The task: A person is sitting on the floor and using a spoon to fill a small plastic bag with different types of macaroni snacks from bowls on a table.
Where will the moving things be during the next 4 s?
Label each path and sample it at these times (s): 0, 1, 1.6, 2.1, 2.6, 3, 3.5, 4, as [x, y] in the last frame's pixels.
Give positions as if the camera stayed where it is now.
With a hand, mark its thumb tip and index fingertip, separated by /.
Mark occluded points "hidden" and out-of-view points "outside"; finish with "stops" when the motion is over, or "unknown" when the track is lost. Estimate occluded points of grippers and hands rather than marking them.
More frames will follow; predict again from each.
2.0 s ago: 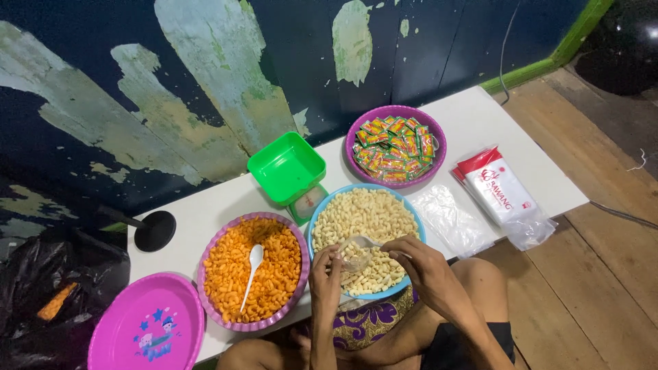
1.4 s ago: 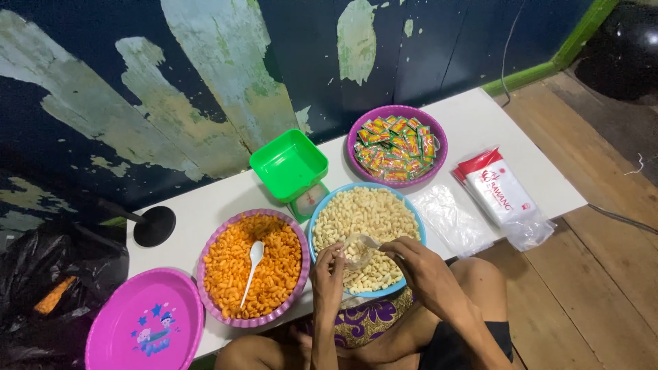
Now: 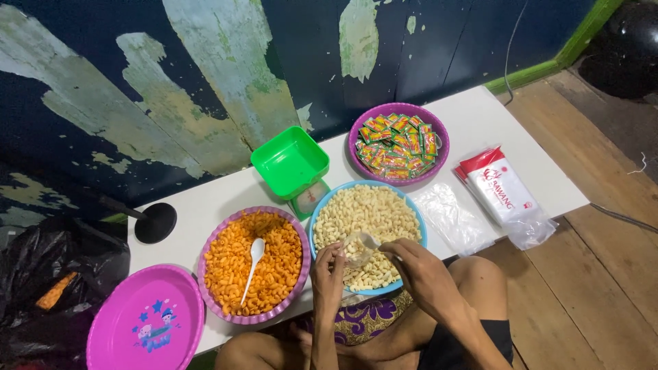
white plastic spoon: [376, 245] [415, 232] [409, 240] [398, 238] [385, 238] [382, 246] [379, 243] [389, 242]
right hand: [389, 262]/[383, 249] [434, 232]/[424, 230] [430, 240]/[417, 240] [431, 236]/[415, 236] [401, 245]/[393, 241] [398, 245]/[389, 247] [402, 244]/[389, 248] [409, 243]/[399, 247]

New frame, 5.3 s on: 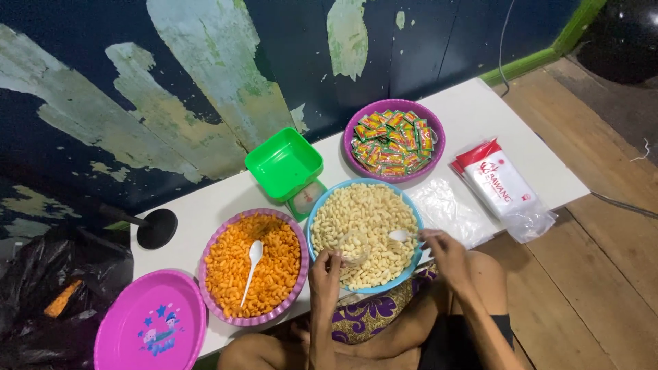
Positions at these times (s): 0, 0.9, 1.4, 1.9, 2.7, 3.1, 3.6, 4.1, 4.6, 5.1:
white plastic spoon: [410, 236] hidden hidden hidden [402, 247] stops
small clear bag of pale macaroni: [353, 249] [353, 248] [354, 246] [353, 246] [349, 233] [338, 220] [327, 204] [296, 175] [285, 139] [283, 134]
left hand: [339, 255]/[344, 258] [340, 254]/[342, 257] [340, 252]/[341, 257] [337, 251]/[338, 259] [322, 236]/[326, 248] [320, 226]/[323, 236] [297, 201]/[302, 214] [266, 166]/[270, 176] [253, 115]/[256, 123] [272, 125]/[253, 113]
right hand: [426, 237]/[418, 237] [364, 242]/[374, 242] [368, 239]/[369, 225] [367, 239]/[367, 240] [362, 225]/[361, 223] [348, 208]/[350, 203] [337, 182]/[338, 179] [311, 152]/[307, 128] [282, 145]/[282, 121] [279, 136]/[285, 121]

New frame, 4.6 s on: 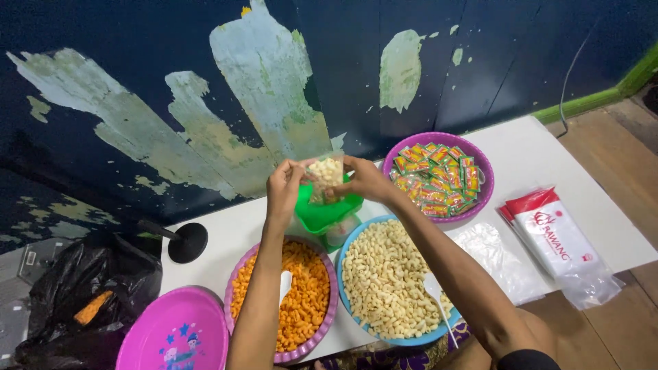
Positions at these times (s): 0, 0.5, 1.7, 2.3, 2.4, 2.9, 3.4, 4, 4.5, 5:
left hand: [305, 166]/[306, 175] [321, 174]/[301, 158] [320, 172]/[304, 153] [309, 183]/[294, 164] [304, 188]/[289, 171] [303, 255]/[294, 243] [310, 303]/[316, 296] [333, 314]/[332, 304] [328, 309]/[333, 307] [327, 307]/[331, 304]
right hand: [330, 196]/[331, 170] [324, 181]/[331, 166] [322, 174]/[330, 155] [342, 157]/[350, 151] [345, 159]/[352, 153] [411, 245]/[418, 200] [449, 287]/[444, 280] [441, 289]/[433, 278] [437, 286]/[429, 278] [432, 282]/[423, 275]

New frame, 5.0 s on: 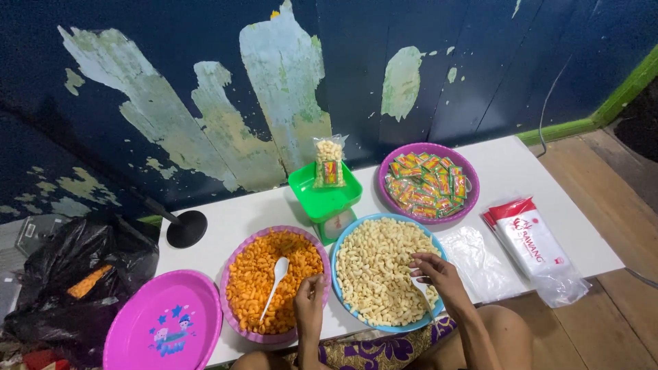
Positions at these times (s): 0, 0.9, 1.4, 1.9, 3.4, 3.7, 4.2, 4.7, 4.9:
small clear bag of pale macaroni: [329, 162] [329, 162] [326, 161] [327, 160] [332, 223] [330, 238] [315, 254] [298, 256] [288, 265]
left hand: [322, 281]/[325, 279] [300, 225]/[301, 218] [323, 152]/[301, 140] [329, 158]/[311, 141] [318, 230]/[316, 209] [303, 241]/[307, 237] [300, 255]/[299, 249] [273, 271]/[265, 254] [255, 273]/[255, 269]
right hand: [419, 263]/[411, 257] [398, 214]/[392, 224] [335, 158]/[350, 139] [327, 166]/[338, 141] [340, 261]/[337, 227] [338, 275]/[333, 239] [322, 289]/[316, 255] [300, 290]/[297, 259] [287, 297]/[286, 272]

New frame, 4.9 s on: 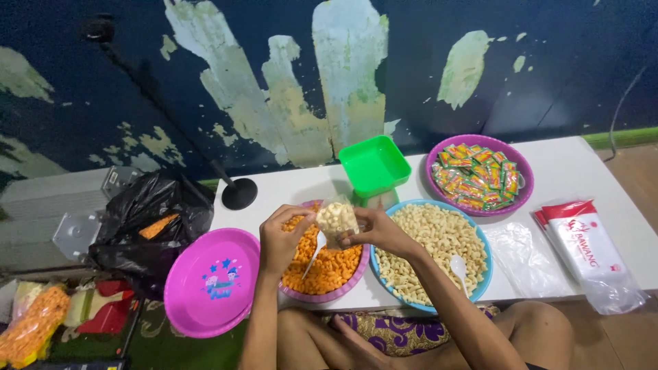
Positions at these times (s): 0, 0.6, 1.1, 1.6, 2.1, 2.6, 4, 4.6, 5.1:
small clear bag of pale macaroni: [336, 222] [283, 233] [248, 249] [238, 224] [220, 224] [220, 229] [247, 239] stops
pink plastic basin with cartoon print: [213, 282] [213, 282] [213, 282] [221, 272] [217, 268] [225, 273] stops
left hand: [314, 216]/[313, 214] [292, 251]/[280, 240] [263, 262]/[246, 250] [255, 285]/[244, 272] [261, 276]/[257, 260] [230, 244]/[221, 241] [224, 259]/[232, 263] [331, 244]/[336, 257] [427, 253]/[431, 252]
right hand: [338, 244]/[338, 223] [298, 251]/[295, 234] [260, 264]/[263, 251] [242, 241]/[250, 228] [236, 237]/[236, 225] [235, 240]/[238, 231] [260, 235]/[260, 238] [386, 241]/[385, 240] [503, 254]/[504, 252]

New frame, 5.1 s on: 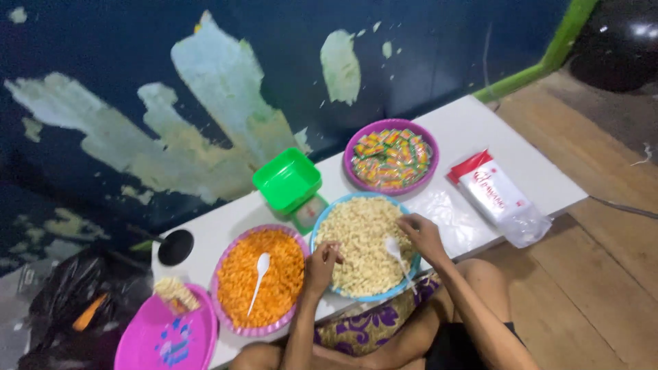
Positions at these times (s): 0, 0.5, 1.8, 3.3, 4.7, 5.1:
small empty clear plastic bag: hidden hidden [417, 221] [341, 260] [330, 272] [332, 270]
left hand: [335, 249]/[340, 246] [351, 243]/[354, 244] [405, 243]/[409, 236] [325, 250]/[328, 253] [310, 266]/[317, 264] [314, 269]/[321, 265]
right hand: [398, 223]/[400, 221] [426, 245]/[425, 247] [415, 216]/[418, 221] [343, 253]/[343, 254] [344, 266]/[343, 270] [351, 251]/[346, 255]

